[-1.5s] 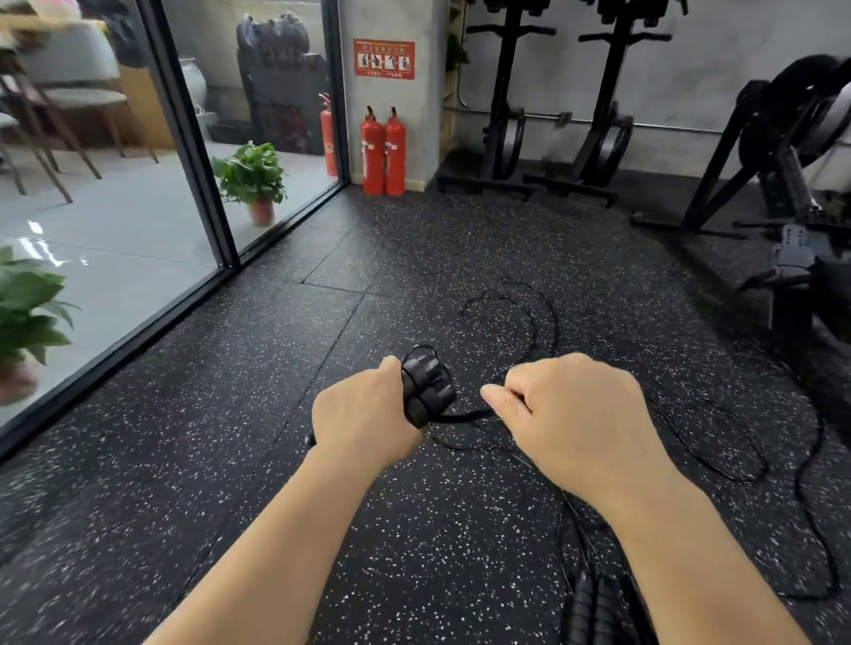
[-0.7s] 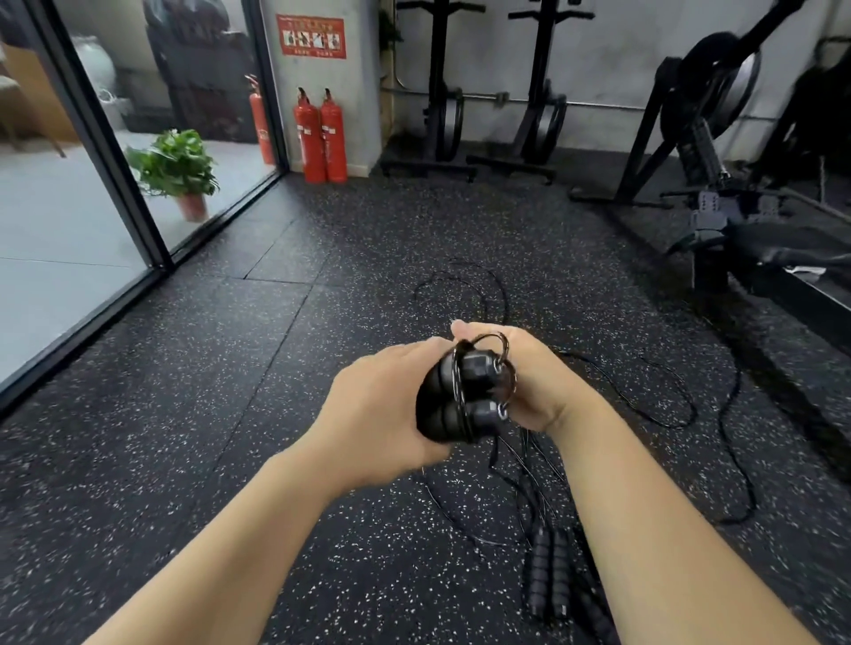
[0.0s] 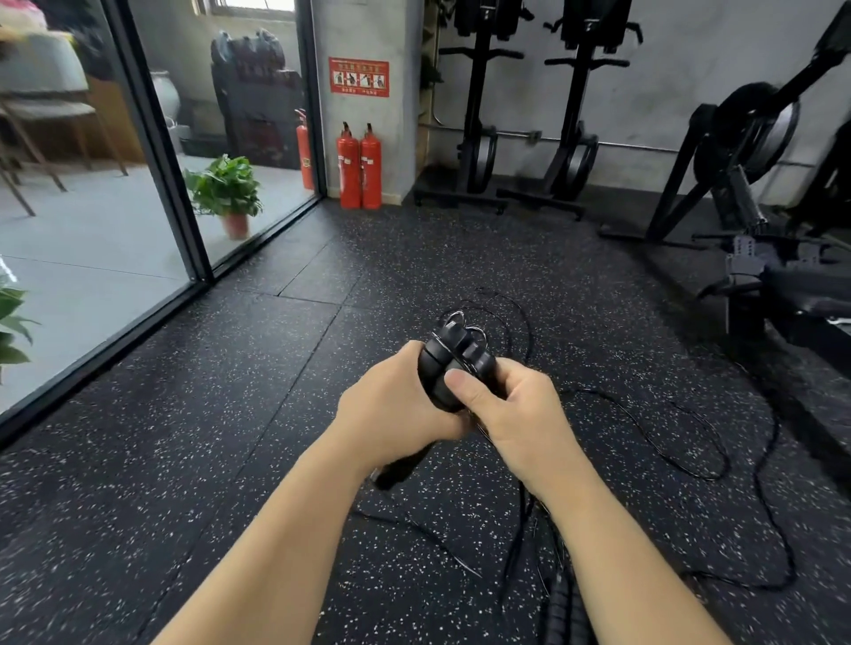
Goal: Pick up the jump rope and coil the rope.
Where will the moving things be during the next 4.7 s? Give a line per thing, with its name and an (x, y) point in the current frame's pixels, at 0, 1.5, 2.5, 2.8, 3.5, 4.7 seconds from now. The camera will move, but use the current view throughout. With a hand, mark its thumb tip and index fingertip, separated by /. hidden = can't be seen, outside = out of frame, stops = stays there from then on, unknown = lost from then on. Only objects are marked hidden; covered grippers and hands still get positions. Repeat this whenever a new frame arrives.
black jump rope: (445, 375) (465, 416) (518, 433) (506, 413) (486, 414) (502, 488)
left hand: (478, 423)/(441, 382) (448, 417)/(450, 391) (504, 476)/(511, 435) (515, 475)/(499, 430) (490, 449)/(464, 425) (461, 474)/(491, 446)
right hand: (449, 376)/(449, 381) (457, 371)/(511, 408) (508, 380)/(519, 395) (524, 433)/(527, 439) (495, 420)/(492, 474) (500, 420)/(534, 453)

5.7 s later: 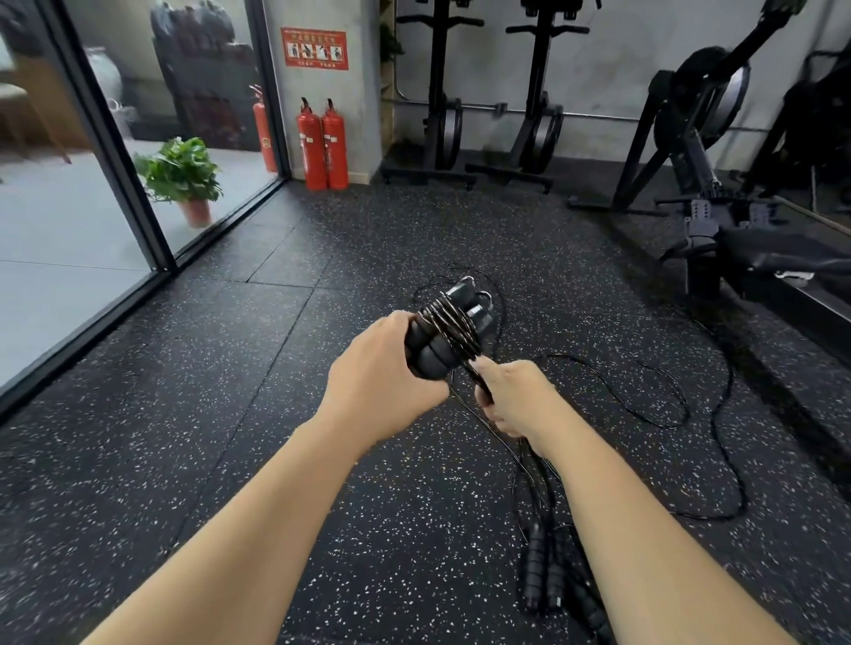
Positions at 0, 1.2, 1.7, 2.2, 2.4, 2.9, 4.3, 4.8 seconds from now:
black jump rope: (443, 335) (445, 394) (498, 436) (488, 387) (460, 341) (386, 332) (494, 392) (475, 340)
left hand: (438, 378)/(424, 339) (402, 389)/(424, 360) (449, 422)/(495, 389) (482, 424)/(485, 365) (455, 394)/(449, 365) (398, 366)/(382, 369) (477, 431)/(480, 387) (476, 391)/(462, 382)
right hand: (479, 367)/(479, 399) (441, 328)/(496, 367) (469, 339)/(502, 383) (536, 344)/(521, 353) (502, 347)/(502, 392) (470, 351)/(487, 388) (486, 337)/(504, 372) (514, 364)/(501, 376)

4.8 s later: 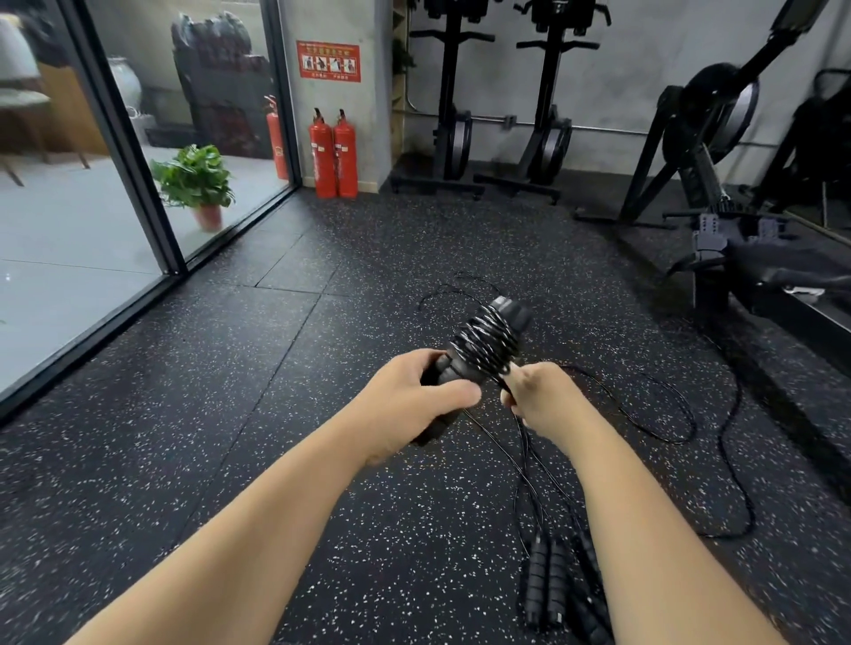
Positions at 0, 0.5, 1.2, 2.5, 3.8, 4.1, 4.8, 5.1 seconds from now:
black jump rope: (479, 348) (414, 335) (465, 438) (438, 326) (383, 326) (388, 335) (371, 338) (380, 339)
left hand: (479, 399)/(465, 390) (418, 367)/(389, 360) (427, 428)/(465, 387) (452, 369)/(408, 307) (406, 352)/(421, 334) (415, 357)/(420, 346) (361, 327)/(368, 350) (377, 334)/(389, 357)
right hand: (518, 374)/(504, 385) (431, 368)/(457, 391) (442, 347)/(514, 378) (461, 381)/(441, 388) (445, 337)/(438, 329) (411, 329)/(423, 330) (402, 378)/(412, 390) (420, 407)/(401, 401)

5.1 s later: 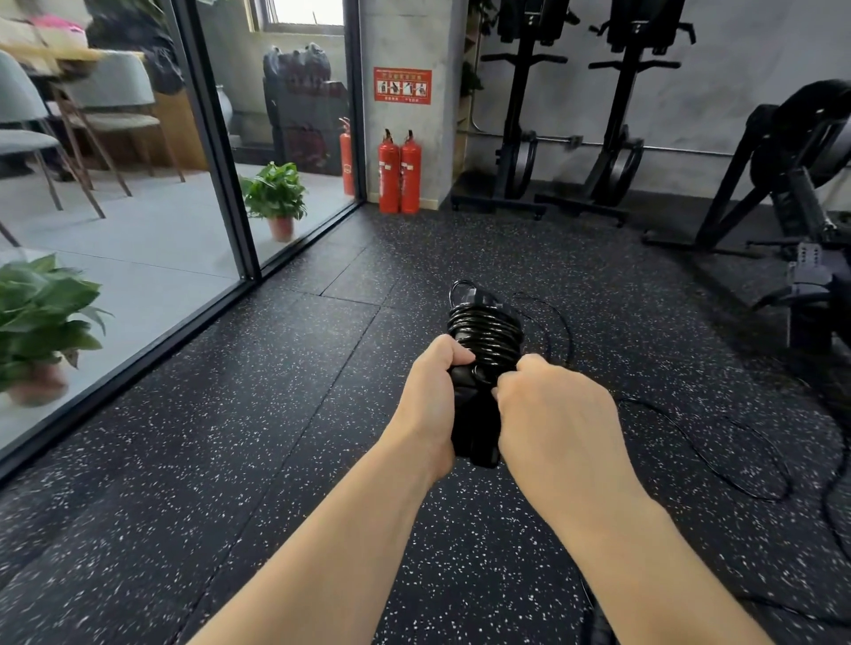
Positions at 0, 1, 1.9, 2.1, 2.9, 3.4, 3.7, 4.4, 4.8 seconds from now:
black jump rope: (480, 363) (479, 359) (478, 364) (474, 361) (481, 365) (500, 367) (501, 369) (500, 368) (490, 366)
left hand: (474, 358)/(492, 384) (477, 356)/(490, 371) (480, 361)/(494, 378) (477, 360)/(479, 377) (484, 372)/(491, 368) (507, 383)/(509, 382) (512, 384)/(507, 376) (502, 387)/(514, 374) (497, 381)/(500, 366)
right hand: (515, 438)/(506, 432) (511, 438)/(505, 427) (523, 441)/(507, 437) (511, 437)/(501, 442) (520, 445)/(523, 437) (521, 397)/(507, 392) (547, 456)/(546, 443) (512, 381)/(542, 418) (496, 385)/(534, 405)

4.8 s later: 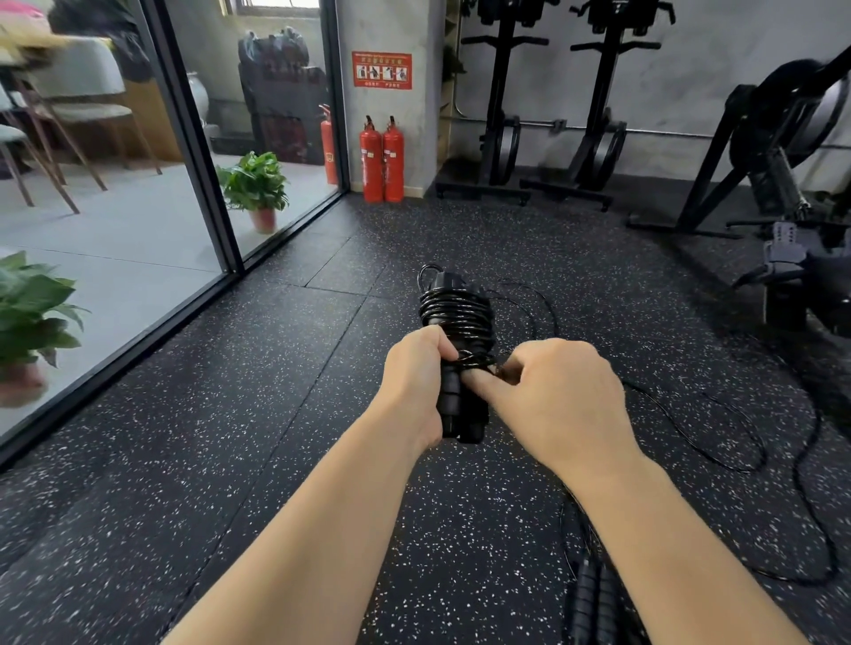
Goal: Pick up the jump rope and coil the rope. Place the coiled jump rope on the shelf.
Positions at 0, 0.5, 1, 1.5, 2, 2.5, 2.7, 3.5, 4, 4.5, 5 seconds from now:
black jump rope: (460, 346) (473, 353) (472, 360) (471, 352) (462, 375) (472, 391) (463, 391) (487, 403) (494, 378) (531, 394) (573, 418)
left hand: (466, 360)/(472, 346) (469, 372)/(475, 366) (467, 373)/(477, 362) (475, 366)/(475, 360) (464, 380)/(475, 382) (475, 387)/(486, 396) (468, 390)/(489, 399) (488, 382)/(511, 405) (493, 338)/(512, 368) (519, 345)/(541, 381) (553, 370)/(554, 382)
right hand: (465, 364)/(503, 382) (473, 375)/(485, 372) (474, 376)/(485, 361) (491, 378)/(502, 385) (474, 368)/(474, 378) (489, 352)/(497, 364) (482, 356)/(490, 367) (505, 370)/(491, 366) (550, 337)/(546, 374) (516, 366)/(514, 390) (554, 382)/(559, 401)

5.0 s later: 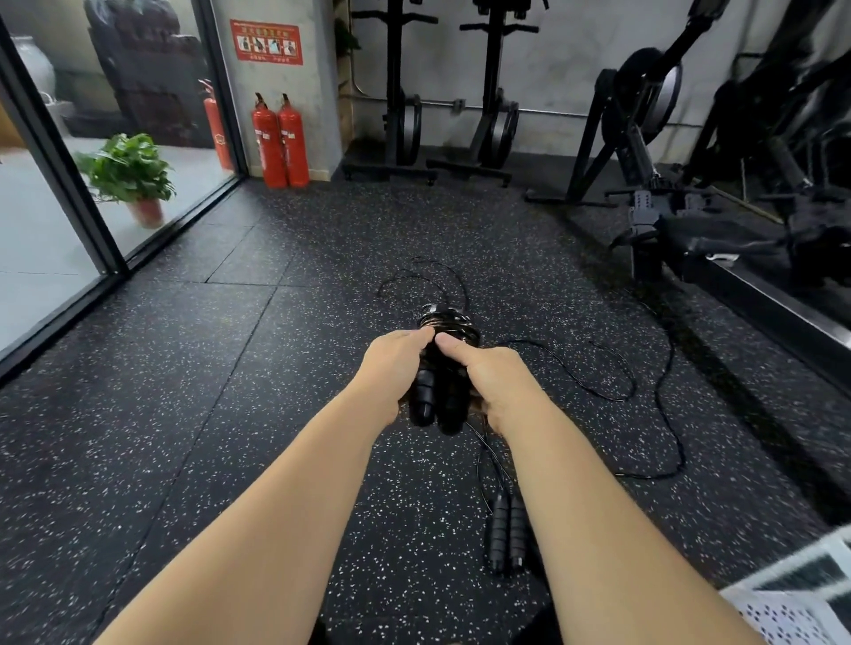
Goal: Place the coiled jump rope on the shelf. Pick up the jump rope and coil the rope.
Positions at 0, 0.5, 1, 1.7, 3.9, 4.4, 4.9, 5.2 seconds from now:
black jump rope: (444, 364) (591, 408) outside outside outside hidden hidden hidden
left hand: (433, 329)/(437, 339) (540, 377)/(553, 361) (789, 488)/(807, 490) outside unknown
right hand: (433, 338)/(443, 356) (569, 362)/(584, 382) outside outside (689, 448)/(669, 445) (592, 460)/(586, 464) (573, 483)/(565, 487) (569, 490)/(564, 491)

